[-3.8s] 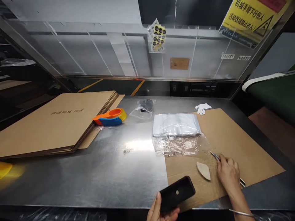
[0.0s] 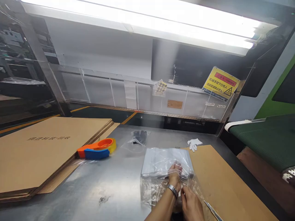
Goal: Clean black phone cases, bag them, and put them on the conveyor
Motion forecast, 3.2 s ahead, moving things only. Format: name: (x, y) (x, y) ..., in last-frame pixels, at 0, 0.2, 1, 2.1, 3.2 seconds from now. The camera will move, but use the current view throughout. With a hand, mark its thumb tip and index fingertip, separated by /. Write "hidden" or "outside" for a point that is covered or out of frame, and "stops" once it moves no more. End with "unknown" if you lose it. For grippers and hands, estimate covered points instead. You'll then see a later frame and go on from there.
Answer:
black phone case: (177, 217) (177, 217) (177, 217) outside outside
small clear plastic bag: (173, 171) (175, 172) (181, 205) outside outside
left hand: (177, 162)/(179, 162) (177, 161)/(179, 161) (190, 215)/outside outside outside
right hand: (185, 191)/(181, 194) (192, 197)/(190, 201) outside outside outside

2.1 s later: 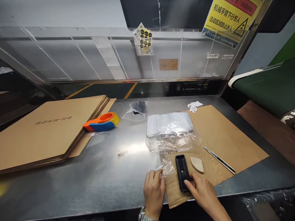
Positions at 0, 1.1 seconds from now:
black phone case: (183, 173) (179, 195)
left hand: (161, 175)/(164, 172) (166, 173)/(168, 176)
right hand: (188, 179)/(189, 181) (189, 192)/(187, 200)

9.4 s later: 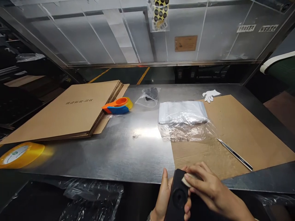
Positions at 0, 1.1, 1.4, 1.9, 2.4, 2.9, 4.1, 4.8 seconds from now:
black phone case: (178, 196) (173, 184) (170, 180) (168, 183) (183, 184) (186, 192) (171, 178) (160, 175)
metal utility knife: (235, 155) (235, 155) (235, 155) (235, 155) (235, 155) (235, 155) (237, 153) (184, 208)
beige wedge sponge: (187, 180) (178, 206) (175, 211) (202, 158) (206, 159) stops
left hand: (172, 168)/(193, 172) (163, 163)/(174, 157) (161, 164)/(169, 160) (166, 189)/(173, 165) (188, 192)/(178, 165) (179, 172)/(201, 197) (163, 166)/(177, 165) (149, 168)/(164, 158)
right hand: (192, 188)/(179, 182) (182, 212)/(173, 201) (178, 218)/(170, 208) (201, 161)/(200, 153) (187, 192)/(184, 171) (195, 173)/(189, 168) (232, 154)/(232, 150) (181, 206)/outside

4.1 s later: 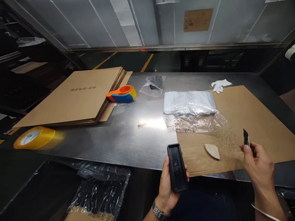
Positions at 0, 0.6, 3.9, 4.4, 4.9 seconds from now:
black phone case: (177, 168) (166, 164) (154, 176) (153, 170) (157, 169)
metal utility knife: (248, 147) (190, 196) hidden (195, 185) (199, 190)
left hand: (169, 156)/(183, 155) (155, 157)/(170, 148) (138, 189)/(151, 160) (139, 173)/(153, 155) (144, 168)/(160, 153)
right hand: (241, 147)/(241, 144) (187, 194)/(190, 208) unknown

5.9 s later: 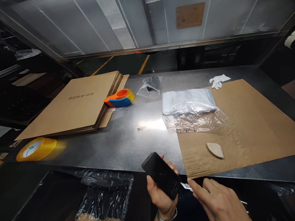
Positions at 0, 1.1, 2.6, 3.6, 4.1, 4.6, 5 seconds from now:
black phone case: (161, 175) (165, 172) (188, 177) (194, 193) (186, 184) (187, 185) (188, 187)
metal utility knife: (207, 193) (203, 192) (193, 193) (204, 163) (210, 169) (203, 172) (208, 161)
left hand: (148, 175)/(162, 158) (154, 166)/(167, 154) (180, 164)/(190, 163) (185, 171)/(205, 198) (178, 166)/(193, 181) unknown
right hand: (199, 193)/(189, 180) (198, 188)/(200, 197) (187, 191)/(196, 198) (192, 164)/(196, 173) (198, 169)/(199, 172) (193, 177)/(197, 177) (197, 159)/(195, 161)

